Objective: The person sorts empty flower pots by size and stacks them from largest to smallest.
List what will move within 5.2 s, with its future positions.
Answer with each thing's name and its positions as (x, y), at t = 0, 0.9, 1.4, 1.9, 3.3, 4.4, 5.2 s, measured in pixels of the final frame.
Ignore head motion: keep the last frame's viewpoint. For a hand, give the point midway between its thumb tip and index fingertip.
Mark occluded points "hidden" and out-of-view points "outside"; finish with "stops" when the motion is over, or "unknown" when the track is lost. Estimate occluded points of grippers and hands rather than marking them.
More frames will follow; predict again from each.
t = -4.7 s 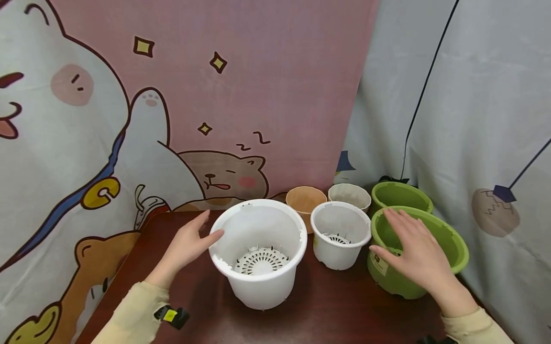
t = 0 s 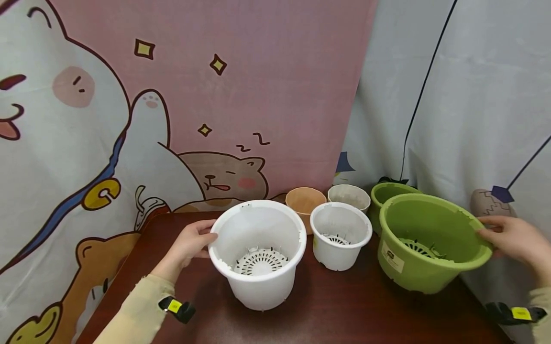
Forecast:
large green plastic flower pot: hidden hidden (416, 198) (388, 186) (307, 180) (278, 210) (268, 221)

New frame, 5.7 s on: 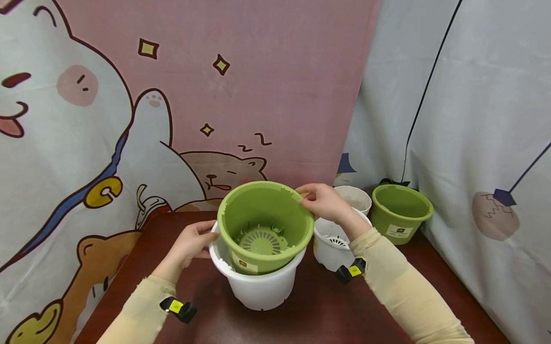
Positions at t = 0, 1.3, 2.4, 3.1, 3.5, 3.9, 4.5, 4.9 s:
large green plastic flower pot: (264, 227) (259, 234) (259, 239) stops
right hand: (303, 199) (295, 207) (293, 205) (308, 205) (326, 203) (345, 204) (364, 209) (370, 211)

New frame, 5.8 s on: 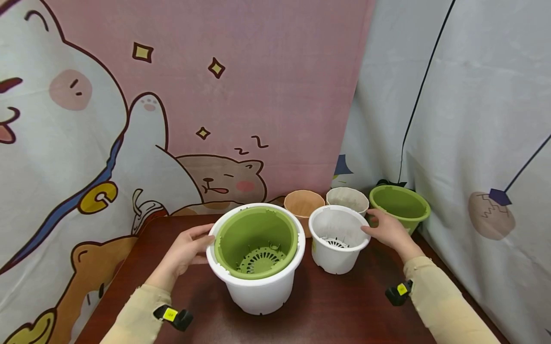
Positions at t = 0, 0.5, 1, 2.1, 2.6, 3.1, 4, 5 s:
medium white plastic flower pot: (339, 239) (339, 239) (339, 239) (338, 237) (340, 227) (343, 214) (338, 191) (300, 188)
right hand: (371, 221) (370, 222) (370, 225) (369, 224) (373, 216) (379, 204) (375, 180) (339, 171)

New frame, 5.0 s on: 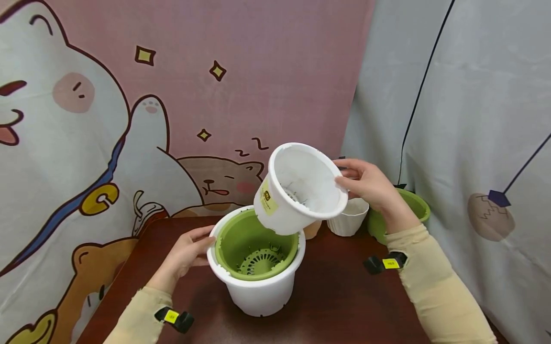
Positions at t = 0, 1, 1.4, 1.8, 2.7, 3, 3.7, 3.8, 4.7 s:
medium white plastic flower pot: (300, 189) (274, 213) (269, 222) (263, 228) (259, 236) (257, 238) (255, 239) stops
right hand: (339, 172) (307, 190) (301, 198) (295, 204) (288, 213) (286, 215) (283, 215) (283, 216) (286, 212)

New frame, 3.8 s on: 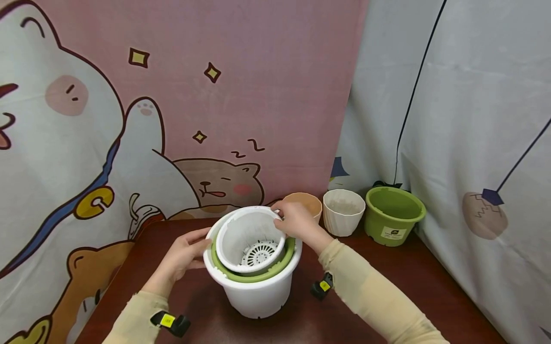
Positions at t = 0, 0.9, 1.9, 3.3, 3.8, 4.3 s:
right hand: (279, 216) (282, 213) (299, 215) (356, 222) (376, 218) (389, 215)

